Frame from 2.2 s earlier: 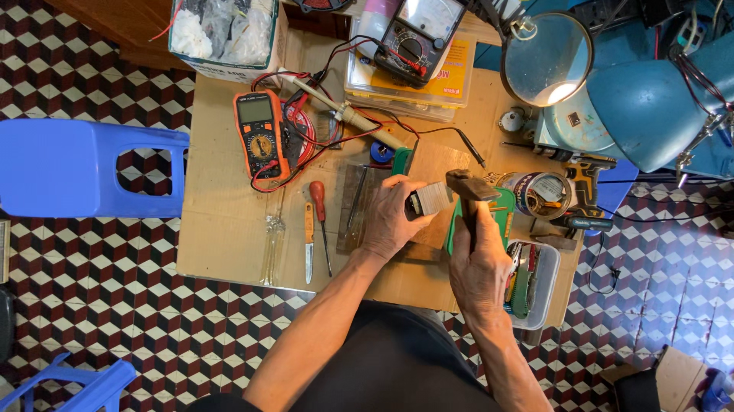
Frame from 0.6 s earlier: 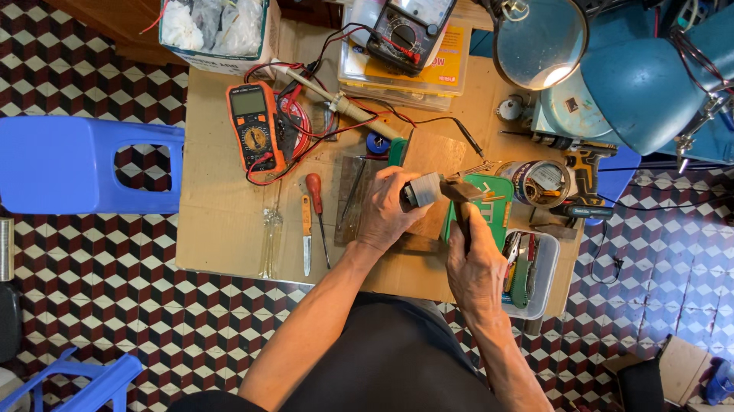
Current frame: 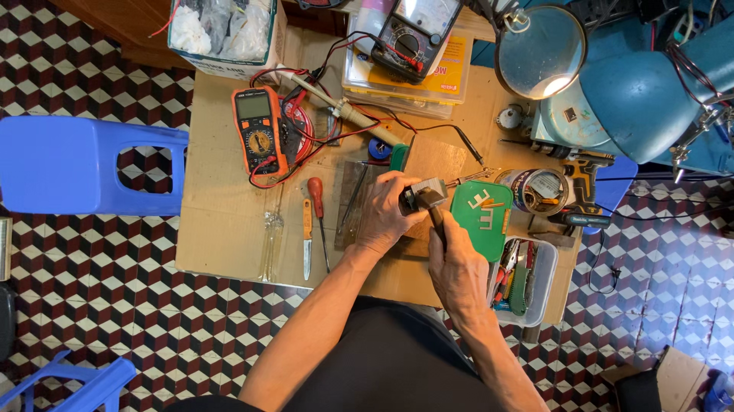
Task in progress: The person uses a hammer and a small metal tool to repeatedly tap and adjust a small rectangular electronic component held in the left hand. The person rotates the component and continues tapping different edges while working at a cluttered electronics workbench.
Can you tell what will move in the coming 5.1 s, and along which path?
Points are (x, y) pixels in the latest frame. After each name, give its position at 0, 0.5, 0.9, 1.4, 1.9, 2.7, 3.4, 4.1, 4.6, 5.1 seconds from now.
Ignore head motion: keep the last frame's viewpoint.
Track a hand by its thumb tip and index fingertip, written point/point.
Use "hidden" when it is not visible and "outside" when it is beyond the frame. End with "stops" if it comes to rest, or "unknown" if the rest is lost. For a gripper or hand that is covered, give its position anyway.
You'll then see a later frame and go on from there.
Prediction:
hammer with dark wooden handle: (438, 222) (501, 255) (466, 233) (456, 225) (446, 215) (434, 233) (448, 235) (505, 252) (475, 227) (452, 234)
small laminated transformer with wire leads: (422, 195) (424, 182) (417, 199) (420, 201) (418, 204) (420, 202) (416, 202) (433, 229) (425, 200) (418, 202)
left hand: (425, 212)/(412, 181) (417, 200)/(426, 179) (426, 216)/(419, 185) (434, 214)/(420, 189) (433, 218)/(417, 186) (424, 219)/(416, 187) (432, 218)/(417, 188) (437, 246)/(436, 206) (435, 212)/(426, 186) (431, 215)/(422, 187)
right hand: (435, 233)/(441, 209) (491, 261)/(504, 242) (463, 244)/(479, 219) (454, 234)/(463, 208) (442, 222)/(451, 197) (432, 244)/(440, 217) (445, 244)/(453, 219) (496, 257)/(510, 241) (469, 238)/(487, 212) (452, 241)/(462, 214)

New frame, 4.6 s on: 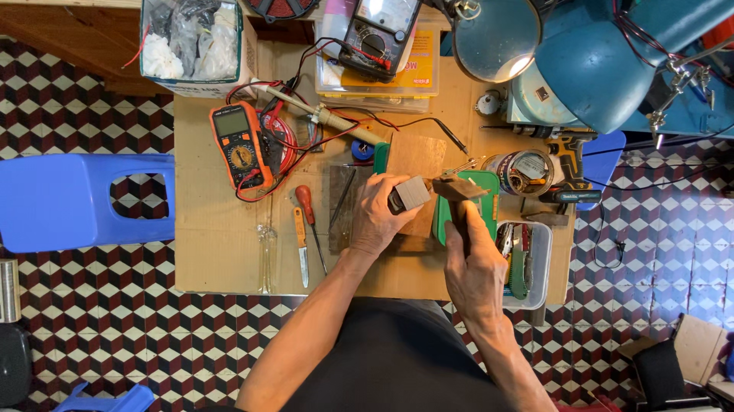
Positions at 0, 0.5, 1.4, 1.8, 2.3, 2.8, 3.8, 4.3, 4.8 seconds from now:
hammer with dark wooden handle: (459, 215) (437, 225) (422, 216) (465, 278) (449, 296) (440, 285) (421, 286) stops
thin dark metal file: (343, 199) (343, 199) (343, 199) (343, 199) (343, 199) (343, 199) (326, 209) (332, 195) (331, 195)
left hand: (417, 206)/(405, 181) (414, 208)/(402, 182) (415, 210)/(401, 182) (422, 210)/(410, 181) (438, 224)/(417, 180) (437, 214)/(425, 179) (314, 235)/(301, 225) (338, 212)/(327, 199) (427, 215)/(414, 183)
right hand: (449, 227)/(463, 199) (433, 232)/(440, 204) (416, 225)/(422, 197) (457, 285)/(465, 264) (442, 296)/(443, 281) (445, 290)/(454, 266) (425, 316)/(430, 301) (421, 303)/(428, 286) (432, 283)/(437, 267)

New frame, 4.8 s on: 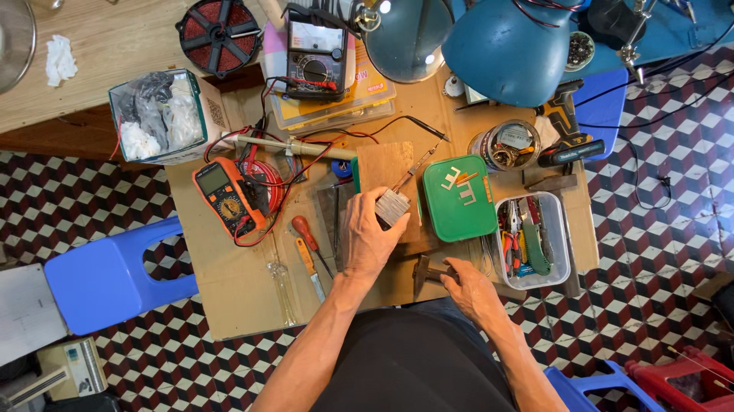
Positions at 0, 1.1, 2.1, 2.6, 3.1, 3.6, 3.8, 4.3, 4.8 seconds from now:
small laminated transformer with wire leads: (391, 208) (392, 211) (408, 200) (435, 167) (427, 162) stops
left hand: (406, 216)/(383, 189) (407, 212)/(382, 187) (420, 201)/(405, 170) (443, 166)/(439, 132) (429, 142)/(432, 130) (426, 140)/(416, 129) stops
right hand: (445, 277)/(449, 259) (442, 259)/(444, 243) (444, 206)/(436, 200) (461, 166)/(447, 160) (454, 152)/(443, 143) (452, 146)/(440, 142) (454, 141)/(440, 140) (456, 136)/(441, 130) (456, 135)/(444, 129)

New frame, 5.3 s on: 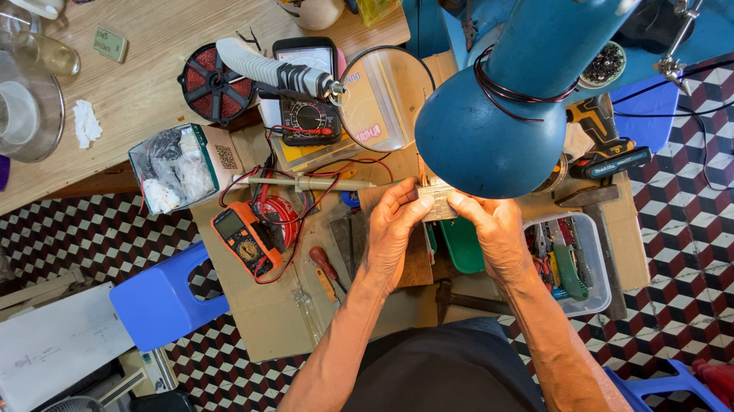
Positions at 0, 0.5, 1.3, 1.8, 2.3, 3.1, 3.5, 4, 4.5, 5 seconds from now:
left hand: (424, 201)/(420, 179) (421, 201)/(418, 179) (424, 205)/(418, 184) (434, 213)/(435, 193) (435, 212)/(429, 194) stops
right hand: (454, 197)/(446, 180) (458, 195)/(442, 195) (458, 193)/(449, 180) (454, 194)/(456, 171) (447, 194)/(449, 176) (442, 198)/(440, 184) stops

